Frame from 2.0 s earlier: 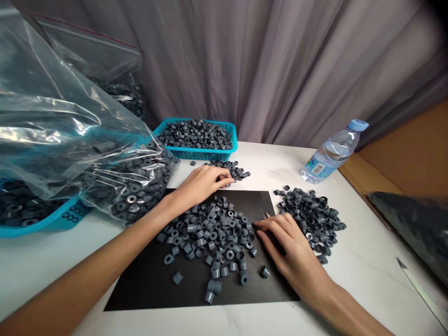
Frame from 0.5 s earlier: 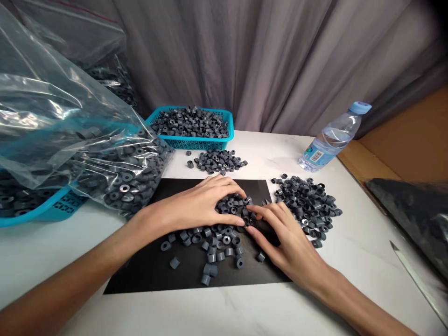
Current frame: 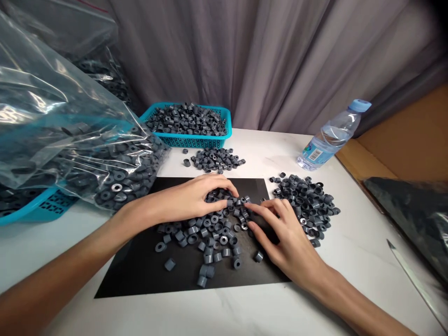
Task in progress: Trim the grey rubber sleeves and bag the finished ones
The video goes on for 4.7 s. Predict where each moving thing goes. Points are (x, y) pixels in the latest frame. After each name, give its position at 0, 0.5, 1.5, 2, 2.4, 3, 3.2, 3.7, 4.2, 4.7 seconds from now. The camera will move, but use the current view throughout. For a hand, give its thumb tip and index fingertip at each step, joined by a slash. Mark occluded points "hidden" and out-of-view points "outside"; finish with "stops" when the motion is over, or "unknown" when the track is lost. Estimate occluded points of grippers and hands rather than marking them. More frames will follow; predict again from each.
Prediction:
pink-handled thread snips: (265, 202) (265, 202) (265, 202) (265, 202) (265, 202) (273, 213) (278, 214) (265, 224) (247, 234) (247, 230)
grey rubber sleeve: hidden hidden hidden hidden hidden (232, 216) (230, 226) (228, 226) (230, 225) (233, 228)
left hand: (232, 203)/(239, 198) (223, 193)/(244, 196) (242, 203)/(242, 206) (242, 196)/(249, 195) (258, 211)/(264, 207) (233, 223)/(239, 214) (233, 234)/(231, 225) (235, 234)/(230, 223) (229, 222)/(230, 219) (229, 228)/(231, 223)
right hand: (254, 225)/(246, 206) (254, 225)/(248, 210) (258, 223)/(253, 225) (258, 223)/(246, 211) (268, 221)/(256, 210) (269, 215)/(267, 210) (272, 212)/(271, 209) (262, 231)/(255, 223) (258, 246)/(244, 220) (258, 243)/(247, 218)

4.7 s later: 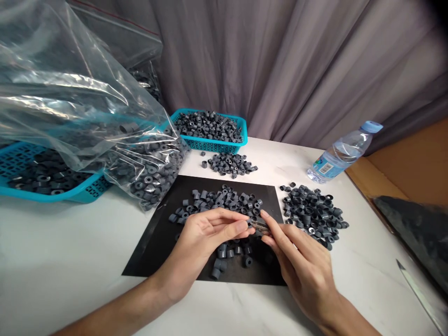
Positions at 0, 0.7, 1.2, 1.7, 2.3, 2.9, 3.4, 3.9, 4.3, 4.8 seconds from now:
pink-handled thread snips: (262, 227) (263, 228) (263, 230) (265, 228) (262, 230) (281, 204) (277, 206) (275, 205) (277, 210) (278, 212)
grey rubber sleeve: (251, 223) (251, 225) (251, 227) (253, 228) (252, 227) (250, 217) (239, 163) hidden hidden hidden
left hand: (248, 222)/(248, 219) (251, 222)/(253, 223) (251, 222)/(253, 224) (252, 224)/(253, 225) (251, 224)/(253, 224) (251, 215)/(251, 214) (244, 164)/(240, 167) (247, 165)/(240, 175) (256, 225)/(251, 228) (242, 217)/(241, 216)
right hand: (270, 242)/(265, 215) (269, 241)/(266, 215) (271, 241)/(267, 216) (274, 239)/(267, 214) (270, 240)/(264, 215) (287, 216)/(281, 194) (279, 211)/(276, 201) (277, 214)/(272, 198) (277, 216)/(276, 202) (277, 218)/(276, 204)

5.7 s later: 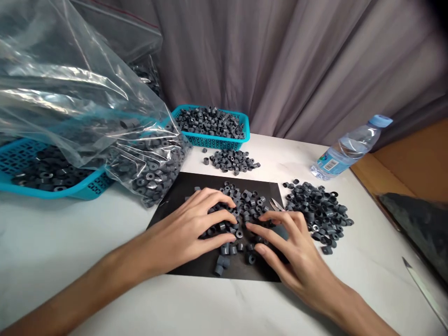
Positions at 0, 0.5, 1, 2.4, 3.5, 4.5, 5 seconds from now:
left hand: (231, 236)/(235, 228) (226, 247)/(231, 227) (228, 251)/(231, 236) (231, 268)/(241, 227) (234, 253)/(240, 228) (223, 230)/(230, 222) (227, 241)/(234, 236)
right hand: (260, 246)/(248, 227) (260, 242)/(248, 222) (257, 250)/(248, 231) (254, 250)/(248, 226) (250, 250)/(245, 221) (251, 251)/(245, 214) (251, 253)/(240, 223)

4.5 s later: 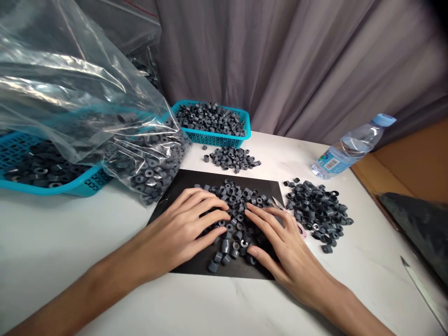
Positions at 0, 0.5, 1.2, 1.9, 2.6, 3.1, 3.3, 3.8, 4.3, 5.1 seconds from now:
left hand: (224, 229)/(231, 220) (228, 239)/(235, 234) (221, 224)/(228, 225) (220, 217)/(226, 203) (212, 206)/(214, 205) (220, 239)/(207, 239) (225, 247)/(214, 243) (225, 232)/(228, 231) (216, 205)/(220, 204) (220, 211)/(225, 208)
right hand: (252, 249)/(246, 213) (252, 251)/(240, 221) (251, 251)/(242, 221) (250, 248)/(245, 214) (252, 248)/(243, 212) (253, 259)/(237, 230) (250, 269)/(234, 237) (249, 263)/(241, 230) (236, 292)/(226, 252) (237, 281)/(223, 248)

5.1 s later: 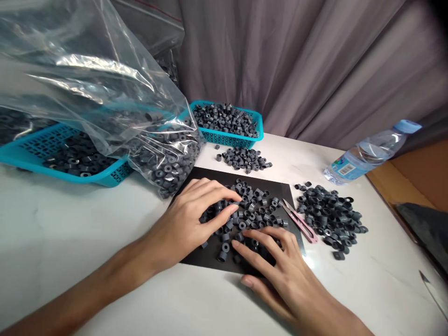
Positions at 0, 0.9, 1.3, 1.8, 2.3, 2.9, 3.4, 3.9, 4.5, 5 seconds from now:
pink-handled thread snips: (300, 220) (300, 220) (300, 220) (300, 220) (300, 220) (293, 205) (290, 219) (273, 235) stops
grey rubber sleeve: hidden (258, 234) (250, 232) (260, 236) (249, 233) (250, 215) (253, 222) (254, 225) (256, 230) (256, 226)
left hand: (234, 207)/(239, 204) (258, 240)/(255, 235) (246, 233)/(248, 233) (260, 241)/(255, 236) (249, 237)/(249, 229) (248, 221)/(258, 213) (257, 228)/(252, 218) (261, 233)/(253, 221) (263, 239)/(256, 226) (265, 236)/(255, 223)
right hand: (247, 276)/(235, 243) (268, 240)/(266, 238) (277, 230)/(277, 232) (267, 239)/(268, 239) (279, 226)/(273, 213) (298, 213)/(297, 211) (288, 224)/(285, 220) (281, 247)/(271, 221) (279, 245)/(275, 219) (282, 246)/(281, 221)

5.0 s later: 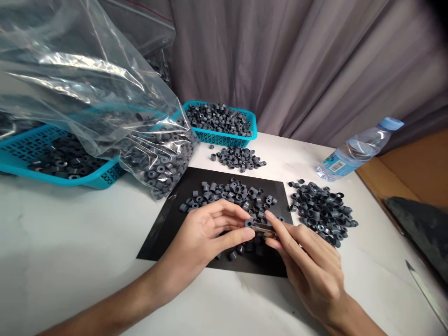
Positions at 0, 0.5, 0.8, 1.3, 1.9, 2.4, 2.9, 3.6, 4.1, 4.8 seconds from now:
left hand: (258, 234)/(249, 221) (258, 234)/(252, 220) (255, 225)/(252, 220) (253, 223)/(252, 217) (254, 226)/(254, 221) (256, 227)/(252, 222) (256, 227)/(252, 224) (257, 230)/(255, 225) (258, 230)/(256, 226) (256, 226)/(255, 222)

